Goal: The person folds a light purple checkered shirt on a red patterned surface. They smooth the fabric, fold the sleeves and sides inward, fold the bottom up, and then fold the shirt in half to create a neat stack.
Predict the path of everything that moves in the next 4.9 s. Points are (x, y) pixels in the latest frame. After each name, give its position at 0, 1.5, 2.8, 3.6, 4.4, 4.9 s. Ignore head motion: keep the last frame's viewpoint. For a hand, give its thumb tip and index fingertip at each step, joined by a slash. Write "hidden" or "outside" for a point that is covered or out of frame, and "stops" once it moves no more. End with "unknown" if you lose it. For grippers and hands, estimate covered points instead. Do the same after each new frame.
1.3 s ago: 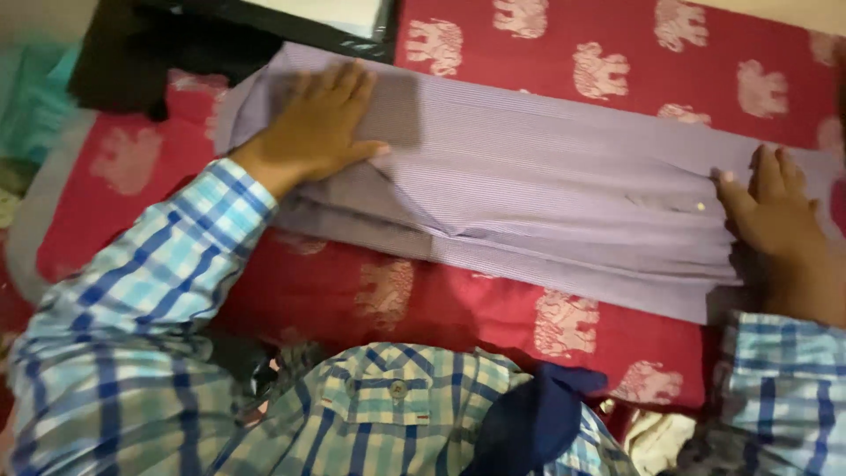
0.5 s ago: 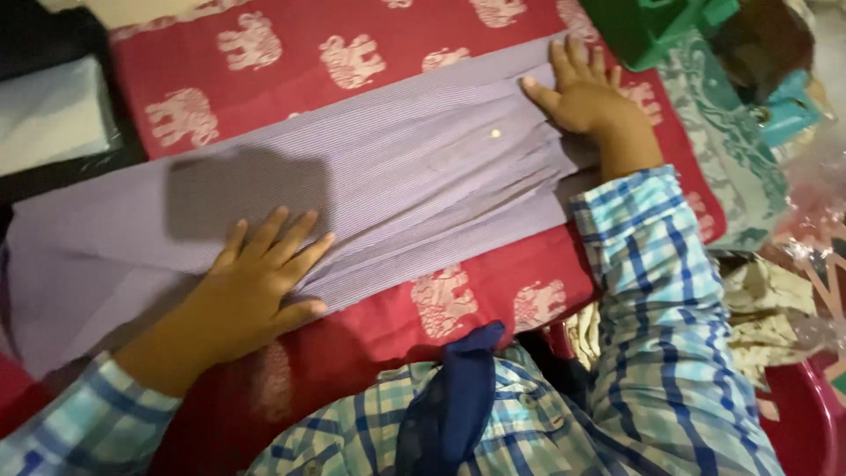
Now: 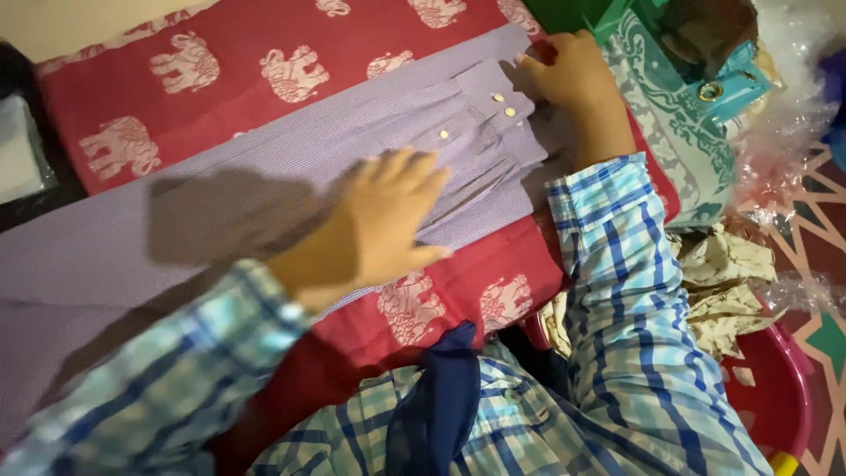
light purple checkered shirt: (271, 231) (277, 228) (260, 219) (202, 247) (209, 249) (197, 259)
left hand: (448, 254)/(448, 171) (484, 169)/(511, 133) (402, 199)/(385, 135) (182, 169)/(271, 157) (199, 197)/(129, 123) (363, 307)/(350, 298)
right hand: (516, 58)/(544, 42) (537, 60)/(523, 68) (533, 86)/(522, 18) (297, 231)/(233, 156) (375, 107)/(351, 79) (360, 103)/(368, 102)

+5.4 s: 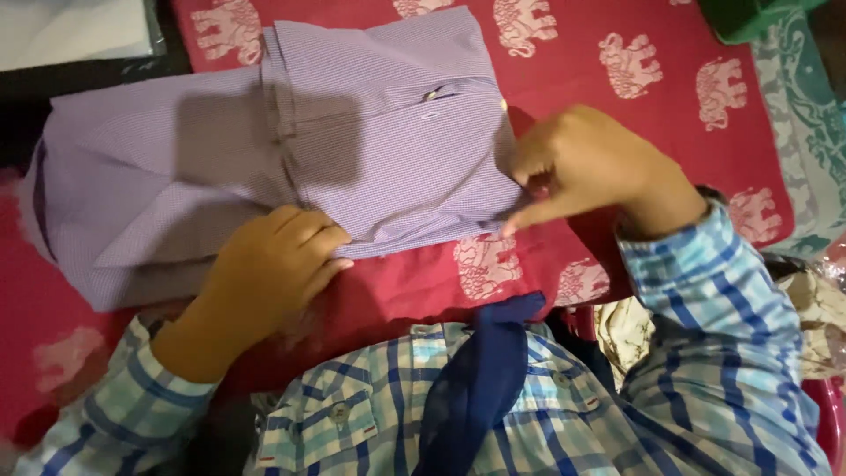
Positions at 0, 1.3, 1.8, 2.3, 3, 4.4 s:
light purple checkered shirt: (278, 165) (267, 179) (277, 171) (274, 181) (268, 171) (271, 168)
left hand: (346, 263)/(340, 245) (306, 135)/(284, 151) (287, 123)/(266, 135) (283, 165)/(261, 131) (412, 139)/(401, 135) (401, 138)/(402, 126)
right hand: (507, 238)/(545, 197) (411, 160)/(412, 112) (421, 165)/(439, 118) (417, 148)/(421, 145) (409, 131)/(408, 129) (413, 121)/(415, 124)

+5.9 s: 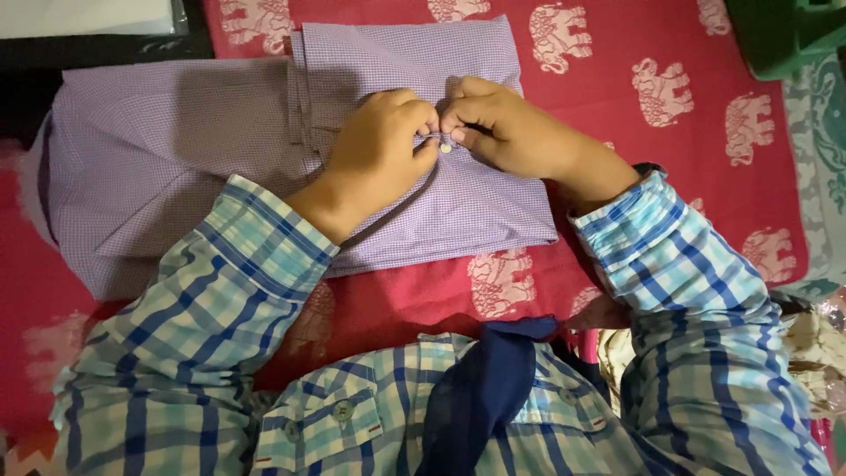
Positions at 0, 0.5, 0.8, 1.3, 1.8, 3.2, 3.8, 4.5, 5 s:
light purple checkered shirt: (307, 159) (302, 159) (303, 159) (305, 160) (307, 161) (325, 164) (515, 90) (422, 137) (379, 130)
left hand: (433, 138)/(433, 132) (430, 144)/(430, 133) (432, 144)/(430, 135) (433, 145)/(427, 126) (431, 141)/(426, 122) (427, 145)/(402, 81) (509, 129)/(500, 64) (376, 15)/(385, 59) (317, 75)/(334, 136)
right hand: (446, 134)/(444, 140) (440, 143)/(447, 137) (442, 147)/(448, 140) (449, 152)/(438, 140) (447, 150)/(443, 147) (514, 126)/(480, 79) (699, 29)/outside outside (277, 92)/(281, 84)

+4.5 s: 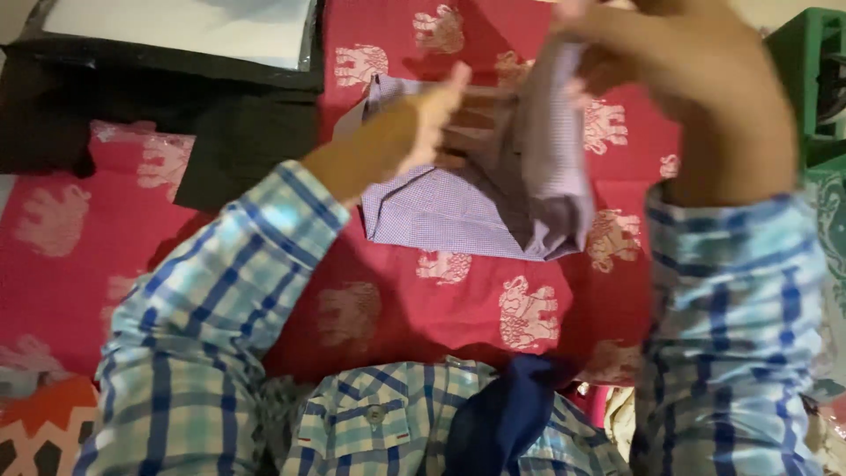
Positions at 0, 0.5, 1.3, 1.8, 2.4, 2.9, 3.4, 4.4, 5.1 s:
light purple checkered shirt: (482, 172) (445, 159) (448, 149) stops
left hand: (466, 65)/(458, 101) (411, 105)/(411, 157) (434, 175)/(425, 82) (435, 212)/(419, 107) (442, 189)/(423, 85) (439, 192)/(423, 91) (423, 136)/(390, 56) (431, 236)/(439, 131) (412, 256)/(428, 149)
right hand: (563, 14)/(558, 40) (371, 112)/(375, 106) (514, 50)/(521, 84) (509, 50)/(518, 56) (457, 101)/(469, 48) (444, 145)/(461, 89) (482, 102)/(508, 65) (452, 228)/(468, 126) (464, 271)/(456, 163)

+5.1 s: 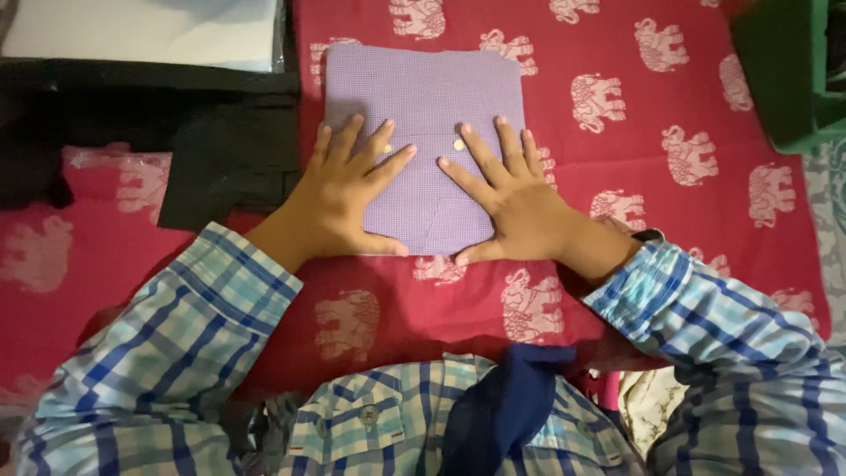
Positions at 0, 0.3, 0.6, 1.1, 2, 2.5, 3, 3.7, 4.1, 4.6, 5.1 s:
light purple checkered shirt: (426, 151) (426, 151) (424, 147) (426, 97) (427, 122) (426, 117) (430, 114) (430, 114) (433, 111) stops
left hand: (404, 262)/(411, 151) (367, 181)/(360, 126) (338, 134)/(319, 109) (314, 90)/(308, 29) (322, 105)/(338, 103) (453, 202)/(453, 177) (464, 172)/(448, 173) (428, 188)/(473, 166) (437, 203)/(474, 178) (483, 235)/(525, 169) (480, 258)/(524, 188)
right hand: (458, 273)/(442, 163) (493, 161)/(516, 103) (496, 136)/(513, 138) (517, 108)/(511, 59) (512, 147)/(513, 138) (488, 201)/(506, 176) (484, 173)/(493, 176) (507, 189)/(509, 178) (520, 218)/(536, 205) (473, 60)/(477, 0) (462, 74)/(461, 28)

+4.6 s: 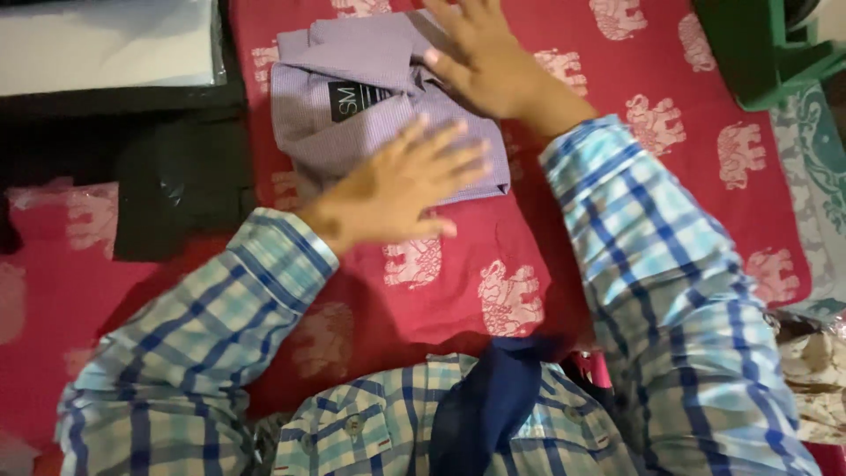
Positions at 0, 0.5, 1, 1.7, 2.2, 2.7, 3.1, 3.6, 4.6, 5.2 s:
light purple checkered shirt: (393, 111) (394, 115) (394, 115) (404, 115) (399, 157) (408, 159) (405, 151) (402, 142) (391, 142) (391, 142)
left hand: (457, 231)/(491, 161) (457, 254)/(492, 180) (439, 216)/(441, 127) (410, 147)/(418, 161) (277, 157)/(323, 175) (337, 123)/(316, 82) (320, 131)/(305, 107) (300, 101)/(299, 70) (402, 182)/(358, 103) (405, 229)/(368, 149)
right hand: (426, 58)/outside (418, 73)/(414, 26) (359, 68)/(348, 30) (428, 55)/(449, 50) (493, 175)/(516, 177) (460, 105)/(465, 93) (459, 76)/(464, 60) (453, 71)/(452, 45) (403, 167)/(423, 88) (411, 221)/(423, 134)

